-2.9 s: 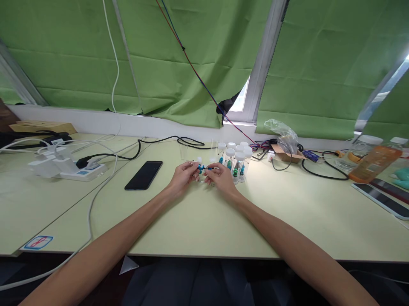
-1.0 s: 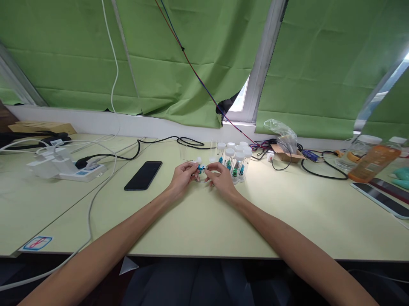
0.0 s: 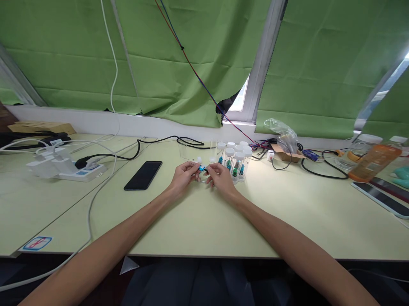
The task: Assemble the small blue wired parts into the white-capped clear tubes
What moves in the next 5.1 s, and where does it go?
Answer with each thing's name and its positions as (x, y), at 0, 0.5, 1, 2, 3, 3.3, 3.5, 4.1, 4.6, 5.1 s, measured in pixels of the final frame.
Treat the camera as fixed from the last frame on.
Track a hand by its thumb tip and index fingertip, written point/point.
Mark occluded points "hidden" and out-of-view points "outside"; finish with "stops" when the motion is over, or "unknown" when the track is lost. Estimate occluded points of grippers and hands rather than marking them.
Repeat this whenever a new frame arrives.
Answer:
left hand: (202, 164)/(200, 169) (202, 163)/(199, 168) (202, 164)/(199, 168) (203, 164)/(200, 168) (201, 160)/(198, 175) stops

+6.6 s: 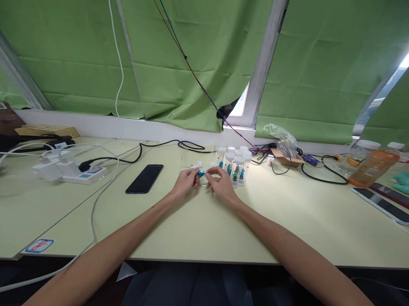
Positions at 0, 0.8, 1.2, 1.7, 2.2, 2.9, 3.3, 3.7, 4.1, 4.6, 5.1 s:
right hand: (205, 173)/(208, 173) (206, 171)/(208, 175) (208, 170)/(209, 175) (206, 172)/(208, 174) (208, 170)/(207, 176) (209, 168)/(208, 184) (204, 173)/(205, 177) (208, 168)/(208, 186) (204, 172)/(207, 176) (209, 168)/(208, 183) (206, 171)/(208, 181)

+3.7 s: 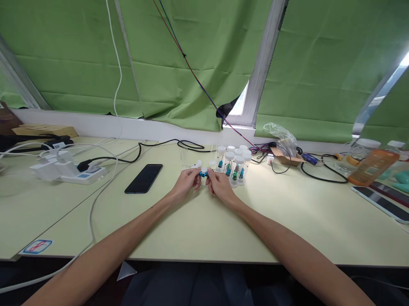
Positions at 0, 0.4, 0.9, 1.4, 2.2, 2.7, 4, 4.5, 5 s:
right hand: (208, 168)/(207, 185) (204, 171)/(206, 176) (208, 167)/(208, 182) (205, 170)/(208, 180) (207, 169)/(206, 182) (204, 172)/(206, 179) (202, 174)/(206, 176) (207, 169)/(206, 182) (206, 170)/(206, 183)

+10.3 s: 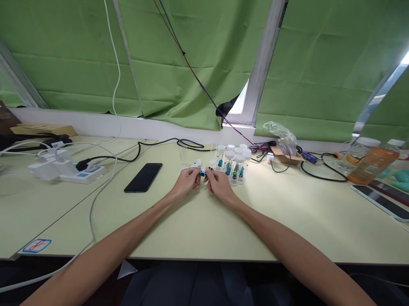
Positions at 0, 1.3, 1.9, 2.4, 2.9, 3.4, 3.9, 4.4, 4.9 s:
left hand: (203, 167)/(196, 180) (204, 167)/(196, 180) (203, 163)/(199, 176) (208, 169)/(204, 174) (206, 167)/(201, 174) (205, 174)/(203, 177) (205, 178)/(204, 178) (203, 176)/(204, 174) (197, 171)/(199, 170)
right hand: (206, 168)/(206, 182) (204, 171)/(208, 180) (201, 173)/(207, 180) (202, 175)/(206, 179) (201, 177)/(203, 177) (214, 166)/(209, 172) (212, 167)/(210, 176) (207, 173)/(207, 178) (209, 172)/(208, 177)

